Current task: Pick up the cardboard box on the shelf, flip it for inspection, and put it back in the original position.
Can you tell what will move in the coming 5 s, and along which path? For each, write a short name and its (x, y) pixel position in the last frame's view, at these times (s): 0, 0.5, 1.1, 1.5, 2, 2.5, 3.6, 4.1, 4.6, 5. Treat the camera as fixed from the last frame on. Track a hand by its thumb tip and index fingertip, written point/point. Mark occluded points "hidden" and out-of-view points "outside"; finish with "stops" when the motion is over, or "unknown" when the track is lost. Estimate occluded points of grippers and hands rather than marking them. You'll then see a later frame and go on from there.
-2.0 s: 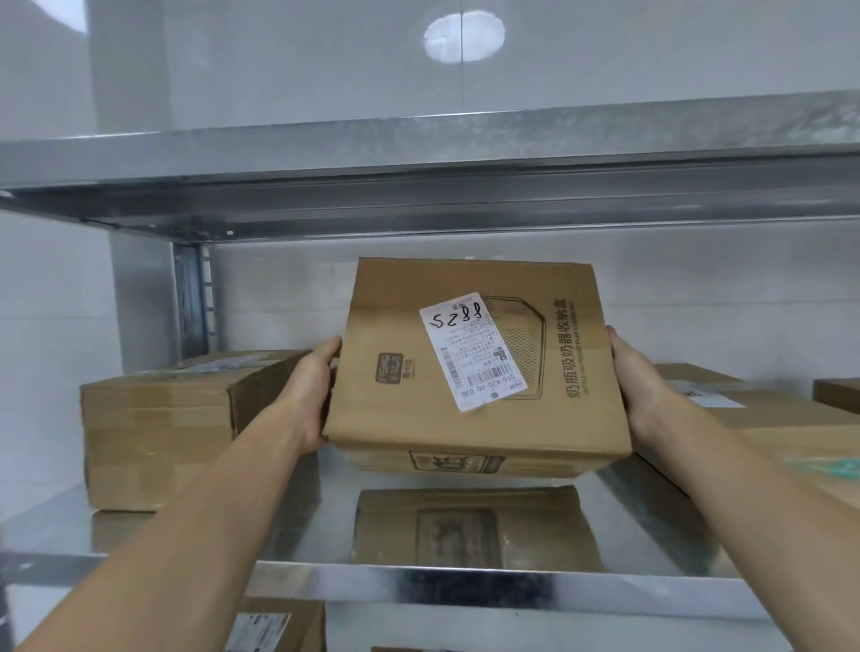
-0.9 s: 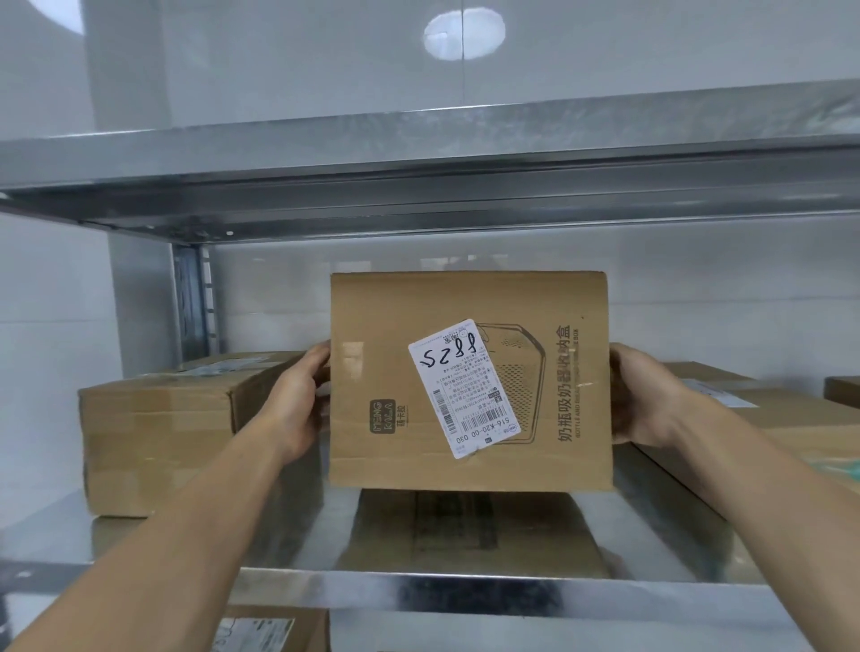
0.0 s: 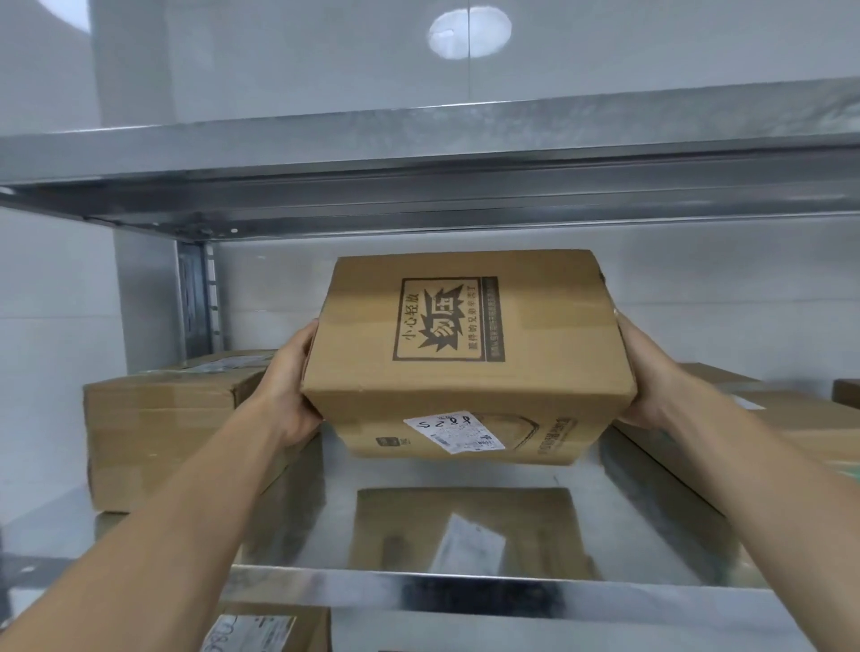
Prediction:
large printed cardboard box with white shipping label: (468, 358) (468, 367) (467, 369) (488, 367) (485, 366) (468, 399) (470, 404) (473, 381) (476, 360) (474, 378)
left hand: (331, 319)/(359, 330) (328, 330)/(366, 347) (331, 347)/(343, 335) (349, 379)/(366, 391) (320, 378)/(335, 356) (324, 380)/(356, 355) (361, 358)/(384, 375) (352, 329)/(388, 353) (355, 379)/(383, 336) (354, 374)/(368, 356)
right hand: (585, 291)/(561, 327) (585, 306)/(560, 339) (617, 304)/(570, 325) (636, 308)/(600, 326) (641, 323)/(603, 339) (615, 332)/(596, 341) (559, 336)/(541, 365) (555, 316)/(534, 332) (571, 325)/(570, 304) (567, 319)/(569, 320)

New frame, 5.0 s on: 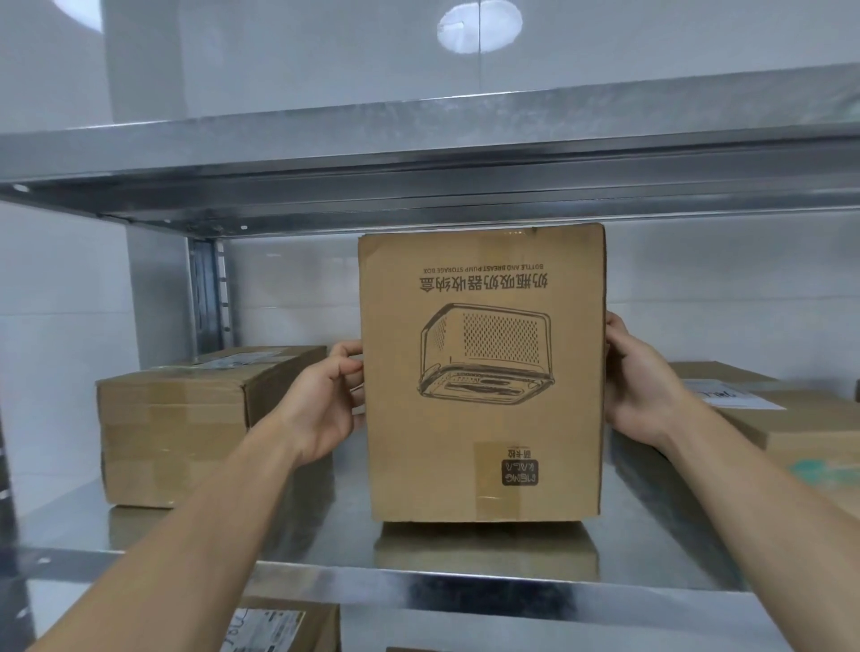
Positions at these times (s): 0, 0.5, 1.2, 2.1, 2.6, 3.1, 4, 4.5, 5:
large printed cardboard box with white shipping label: (484, 375) (481, 361) (488, 327) (491, 399) (478, 390) (497, 374) (490, 373) (493, 388) (490, 396)
left hand: (363, 371)/(377, 352) (367, 358)/(384, 325) (363, 347)/(387, 339) (360, 348)/(375, 370) (362, 357)/(380, 361) (362, 350)/(367, 331) (334, 361)/(337, 358) (330, 347)/(363, 349) (337, 358)/(367, 357)
right hand: (580, 316)/(581, 317) (585, 315)/(565, 298) (585, 321)/(582, 330) (595, 333)/(605, 378) (605, 300)/(561, 325) (612, 358)/(573, 334) (647, 325)/(619, 320) (611, 366)/(609, 374) (590, 350)/(602, 379)

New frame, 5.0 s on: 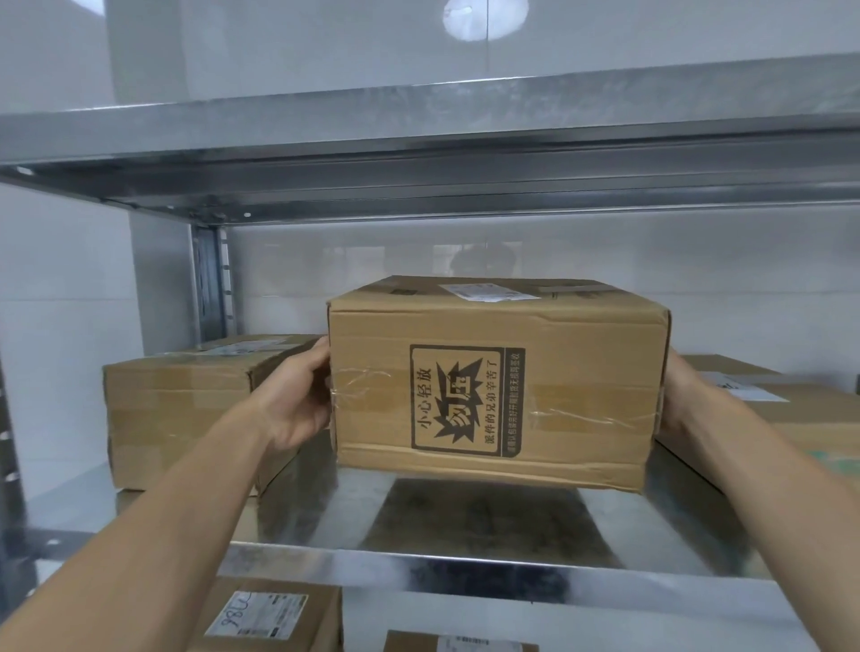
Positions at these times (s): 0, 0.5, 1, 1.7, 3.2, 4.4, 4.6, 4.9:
large printed cardboard box with white shipping label: (496, 384) (492, 376) (490, 421) (496, 433) (486, 347) (491, 408) stops
left hand: (343, 346)/(373, 346) (333, 344)/(366, 345) (358, 330)/(382, 361) (408, 342)/(396, 374) (387, 346)/(385, 336) (377, 285)/(368, 333) (398, 296)/(381, 325) (396, 304)/(385, 331)
right hand: (595, 340)/(608, 369) (603, 331)/(588, 349) (613, 310)/(569, 368) (557, 346)/(567, 373) (617, 264)/(594, 311) (574, 282)/(594, 338) (569, 299)/(595, 347) (569, 307)/(592, 347)

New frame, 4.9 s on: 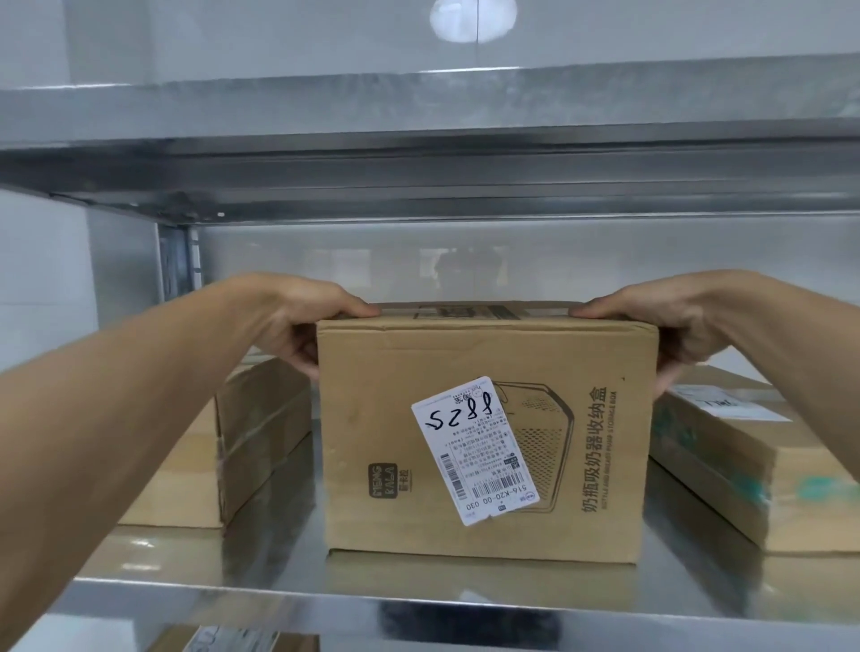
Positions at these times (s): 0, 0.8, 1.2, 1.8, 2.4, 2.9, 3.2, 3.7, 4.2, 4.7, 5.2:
large printed cardboard box with white shipping label: (486, 433) (487, 432) (500, 426) (480, 372) (448, 381) (470, 412) (471, 413) (476, 417) (471, 341) (463, 388) (468, 454)
left hand: (380, 315)/(367, 344) (376, 304)/(362, 337) (345, 418)/(352, 440) (322, 336)/(328, 347) (344, 244)/(333, 249) (395, 253)/(383, 256) (390, 255)/(378, 263) (381, 267)/(388, 283) (373, 248)/(369, 257) (329, 314)/(368, 363) (332, 374)/(372, 397)
right hand: (566, 320)/(589, 362) (570, 313)/(589, 355) (598, 311)/(611, 349) (622, 338)/(602, 348) (586, 447)/(561, 446) (603, 252)/(581, 313) (544, 242)/(552, 288) (551, 274)/(548, 298) (548, 237)/(548, 269) (602, 305)/(567, 327) (608, 359)/(556, 378)

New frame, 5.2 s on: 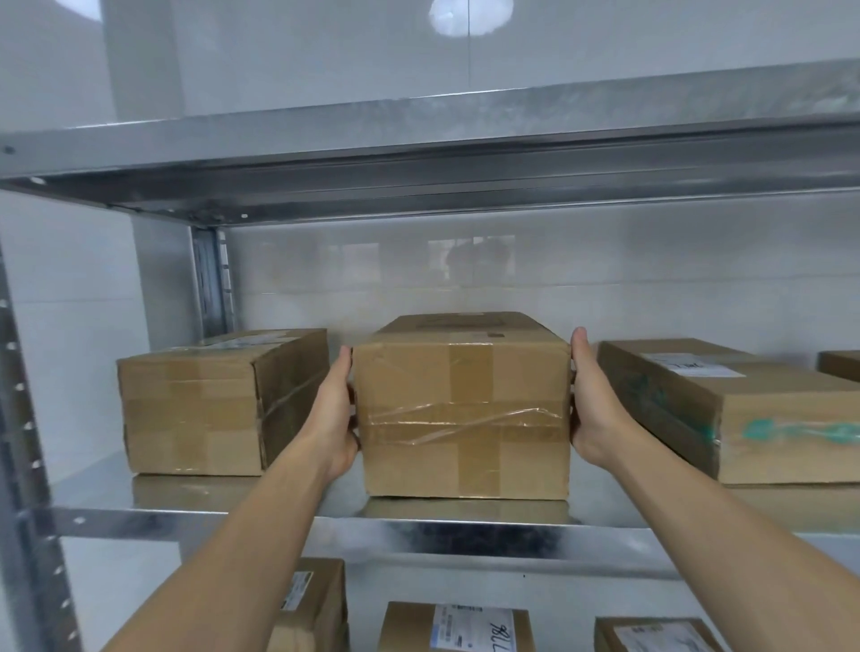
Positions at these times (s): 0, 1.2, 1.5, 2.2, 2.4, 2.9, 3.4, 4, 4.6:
large printed cardboard box with white shipping label: (464, 409) (468, 410) (491, 398) (458, 416) (458, 416) (459, 415) (462, 343) (459, 320) (464, 333)
left hand: (349, 345)/(382, 365) (385, 329)/(374, 363) (374, 366)/(371, 416) (408, 286)/(409, 317) (411, 287)/(406, 313) (409, 296)/(404, 316) (414, 259)/(412, 276) (415, 271)/(415, 263) (410, 324)/(401, 300)
right hand: (578, 326)/(539, 346) (507, 338)/(515, 365) (550, 326)/(549, 316) (533, 395)/(512, 411) (520, 298)/(507, 342) (483, 307)/(491, 320) (492, 269)/(486, 283) (491, 290)/(489, 266) (508, 326)/(512, 302)

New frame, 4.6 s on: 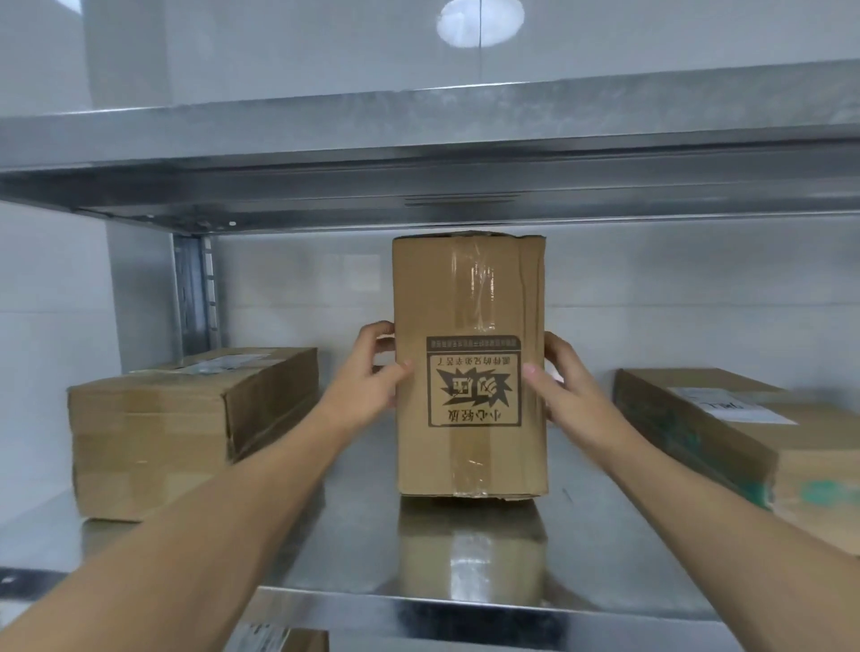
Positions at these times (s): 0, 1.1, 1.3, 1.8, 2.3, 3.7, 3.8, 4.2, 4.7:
large printed cardboard box with white shipping label: (470, 366) (470, 403) (473, 399) (513, 368) (510, 387) (457, 429) (456, 429) (443, 429) (443, 429)
left hand: (409, 354)/(399, 324) (423, 265)/(409, 287) (430, 264)/(417, 285) (383, 400)/(370, 433) (378, 365)/(394, 379) (315, 365)/(352, 385) (317, 362)/(351, 375) (403, 257)/(418, 240) (729, 311)/(691, 309)
right hand: (522, 360)/(526, 331) (493, 268)/(511, 288) (499, 269)/(512, 289) (624, 266)/(608, 273) (642, 368)/(616, 373) (602, 366)/(552, 395) (600, 367)/(552, 394) (658, 323)/(639, 336) outside

